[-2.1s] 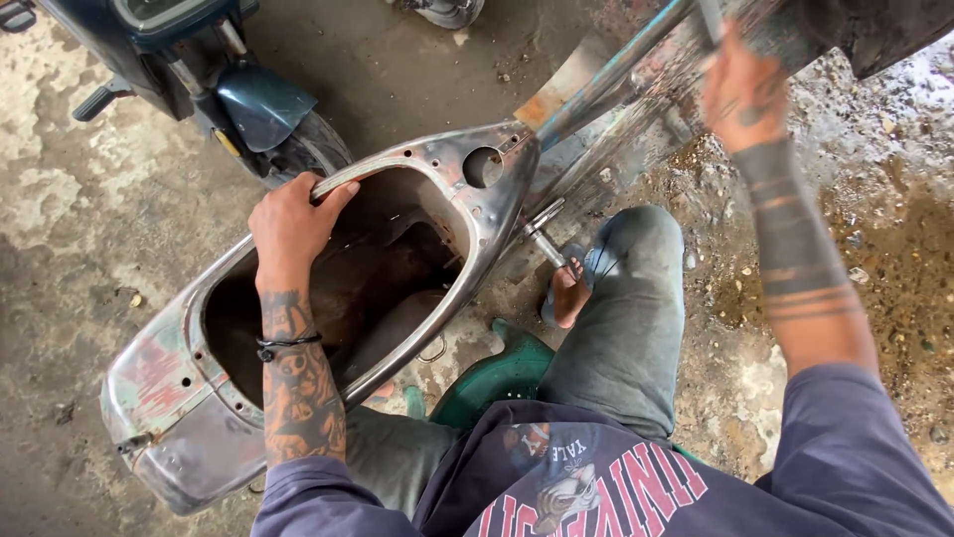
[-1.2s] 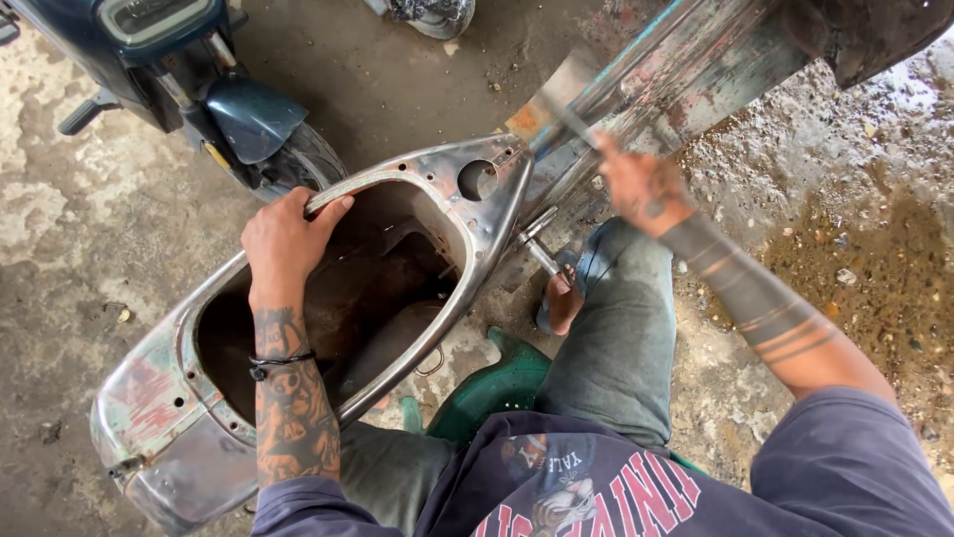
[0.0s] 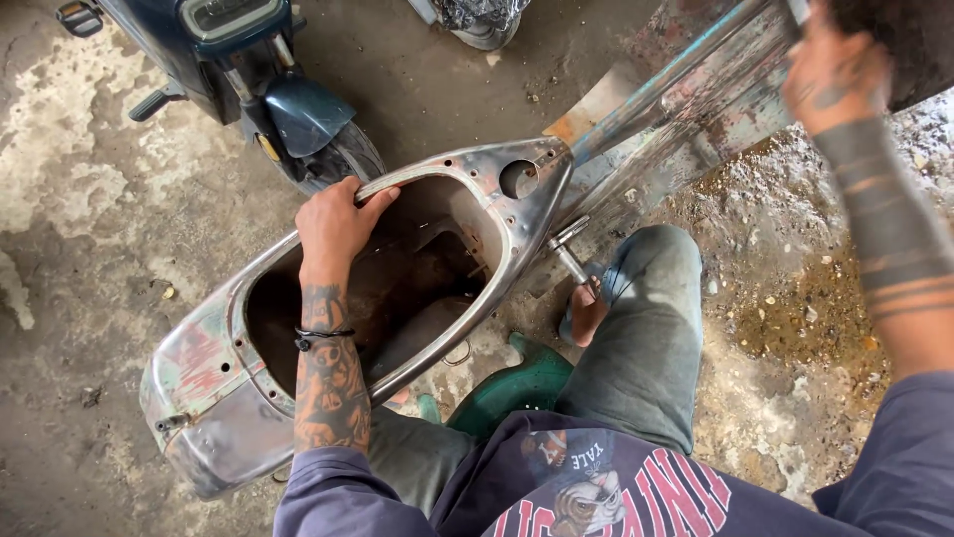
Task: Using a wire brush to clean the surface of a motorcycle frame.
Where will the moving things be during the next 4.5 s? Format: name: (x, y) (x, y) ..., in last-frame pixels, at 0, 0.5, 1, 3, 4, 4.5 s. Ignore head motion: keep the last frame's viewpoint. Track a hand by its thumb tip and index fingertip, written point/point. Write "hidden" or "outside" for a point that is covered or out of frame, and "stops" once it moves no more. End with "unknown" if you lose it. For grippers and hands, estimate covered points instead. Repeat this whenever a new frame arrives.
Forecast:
wire brush with red handle: (799, 12) (775, 23) (642, 123) (576, 198) (629, 167) (631, 218)
right hand: (800, 53)/(802, 37) (778, 62)/(782, 45) (693, 125)/(675, 156) (653, 219)/(639, 199) (613, 184)/(614, 183) (623, 249)/(616, 235)

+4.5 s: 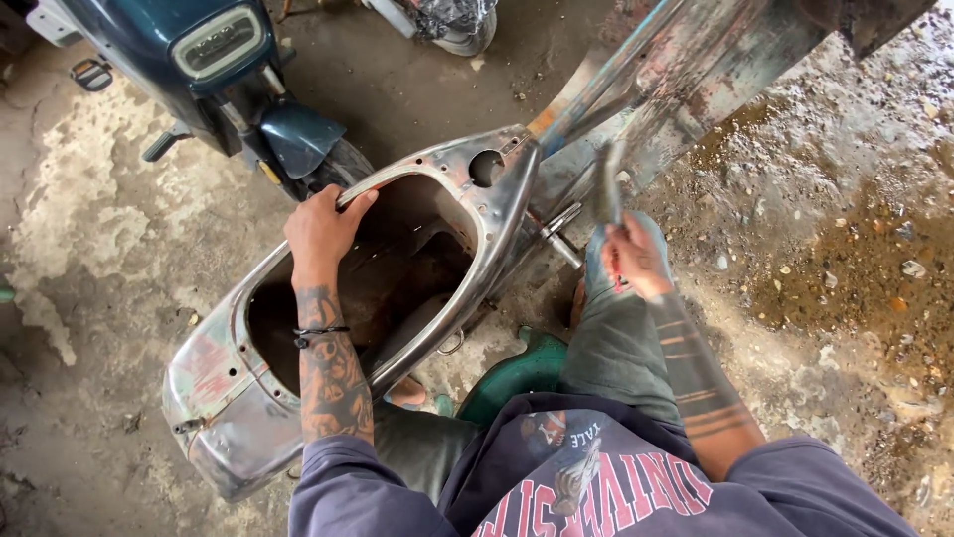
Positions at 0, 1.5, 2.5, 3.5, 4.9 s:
wire brush with red handle: (610, 200) (521, 114) (480, 143) (557, 182) (487, 151)
right hand: (605, 231)/(598, 219) (553, 164)/(537, 112) (530, 170)/(512, 133) (552, 248)/(566, 203) (519, 213)/(512, 158)

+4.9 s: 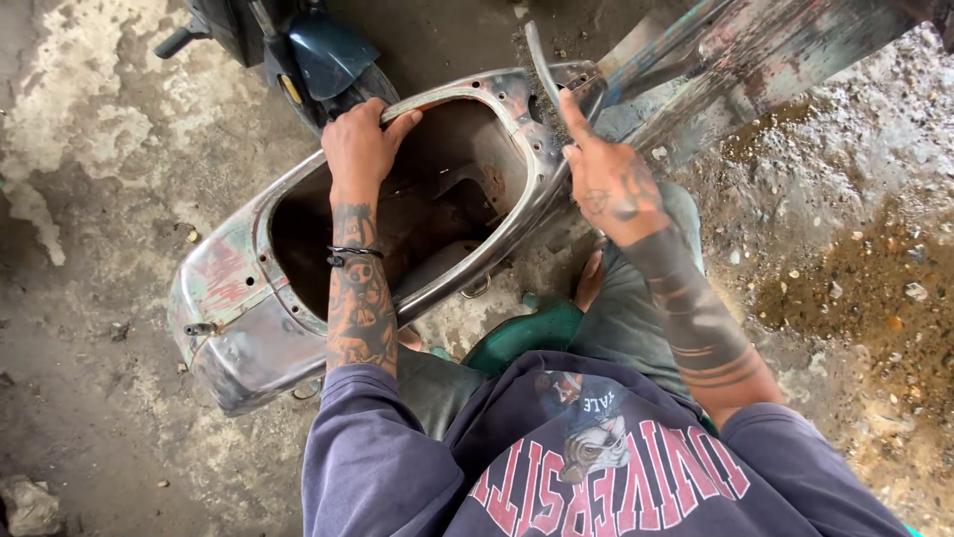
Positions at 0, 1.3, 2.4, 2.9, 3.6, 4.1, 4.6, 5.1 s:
wire brush with red handle: (549, 81) (525, 129) (554, 152) (582, 183) (573, 173) (571, 191) (536, 159) (531, 132)
right hand: (570, 155)/(573, 92) (567, 192)/(548, 138) (616, 226)/(599, 177) (628, 238)/(595, 175) (625, 232)/(590, 170) (619, 249)/(585, 184) (593, 211)/(566, 163) (586, 186)/(554, 128)

